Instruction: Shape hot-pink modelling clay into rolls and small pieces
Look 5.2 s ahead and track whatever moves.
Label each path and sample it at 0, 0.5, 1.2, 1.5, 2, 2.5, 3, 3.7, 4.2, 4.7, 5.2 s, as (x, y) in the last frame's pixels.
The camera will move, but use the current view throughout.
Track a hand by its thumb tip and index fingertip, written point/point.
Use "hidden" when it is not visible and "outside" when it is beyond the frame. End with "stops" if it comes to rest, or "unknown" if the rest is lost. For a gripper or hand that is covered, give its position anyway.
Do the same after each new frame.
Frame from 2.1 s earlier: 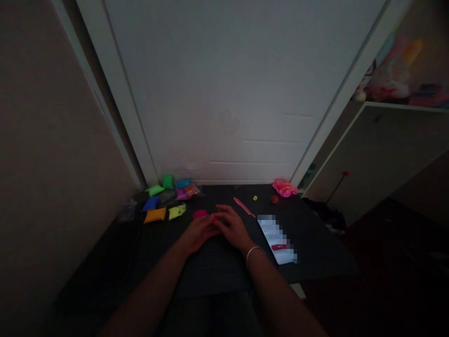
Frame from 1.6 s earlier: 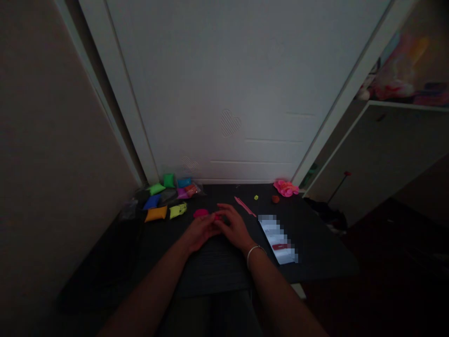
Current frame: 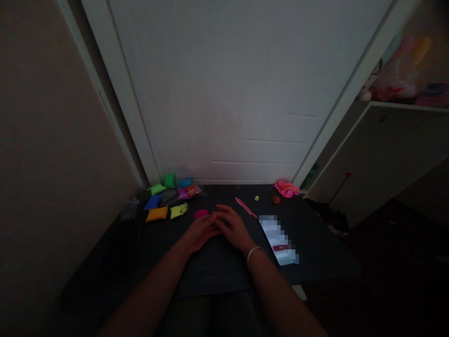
small hot-pink clay piece: (216, 217) (219, 217) (219, 217) (216, 216) (218, 217) (218, 217) (217, 216) (216, 216) (217, 215) (217, 217) (228, 212)
left hand: (216, 217)/(218, 218) (217, 217)/(219, 219) (218, 216)/(221, 219) (216, 215)/(219, 219) (217, 216)/(219, 218) (217, 217)/(218, 218) (216, 216)/(217, 217) (216, 216)/(217, 218) (217, 216)/(219, 218) (217, 217)/(219, 218) (200, 206)/(199, 202)
right hand: (218, 222)/(213, 215) (218, 222)/(214, 216) (218, 221)/(215, 216) (218, 221)/(214, 215) (218, 221)/(215, 212) (218, 221)/(215, 214) (218, 220)/(215, 212) (219, 220)/(215, 212) (220, 220)/(216, 210) (218, 221)/(214, 215) (228, 213)/(227, 209)

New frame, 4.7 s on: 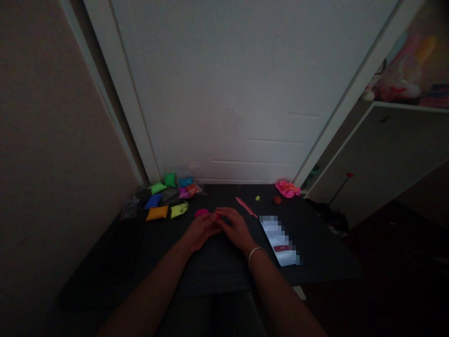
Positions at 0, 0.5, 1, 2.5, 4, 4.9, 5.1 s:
small hot-pink clay piece: (217, 216) (229, 212) (228, 215) (217, 221) (216, 220) (224, 212) (223, 213)
large hot-pink clay lump: (202, 213) hidden hidden (209, 222) (207, 220) (205, 214) (210, 212)
left hand: (217, 216)/(219, 217) (201, 206)/(200, 201) (192, 215)/(197, 203) (216, 219)/(216, 216) (216, 220)/(213, 216) (204, 208)/(205, 204) (206, 209)/(211, 205)
right hand: (218, 221)/(215, 215) (229, 213)/(227, 208) (227, 217)/(226, 212) (216, 223)/(212, 220) (216, 224)/(212, 220) (226, 214)/(222, 209) (221, 217)/(218, 213)

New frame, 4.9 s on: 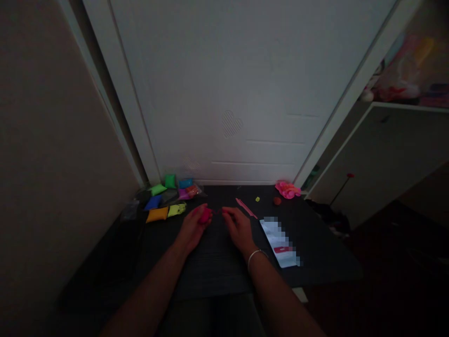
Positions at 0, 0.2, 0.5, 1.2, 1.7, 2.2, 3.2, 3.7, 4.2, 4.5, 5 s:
small hot-pink clay piece: (224, 213) (223, 214) (223, 214) (222, 215) (224, 213) (225, 211) (220, 216) (217, 216) (217, 216) (218, 215) (216, 219)
left hand: (204, 209)/(206, 205) (206, 210)/(211, 206) (207, 210)/(213, 206) (216, 219)/(212, 208) (217, 219)/(219, 216) (209, 220)/(211, 206) (219, 220)/(220, 214) (216, 218)/(217, 217) stops
right hand: (226, 215)/(222, 210) (221, 218)/(218, 214) (222, 218)/(220, 217) (223, 215)/(219, 210) (224, 215)/(222, 209) (225, 214)/(223, 207) (221, 217)/(220, 217) (220, 219)/(215, 216) (220, 218)/(216, 214) (222, 217)/(217, 211) (218, 221)/(214, 214)

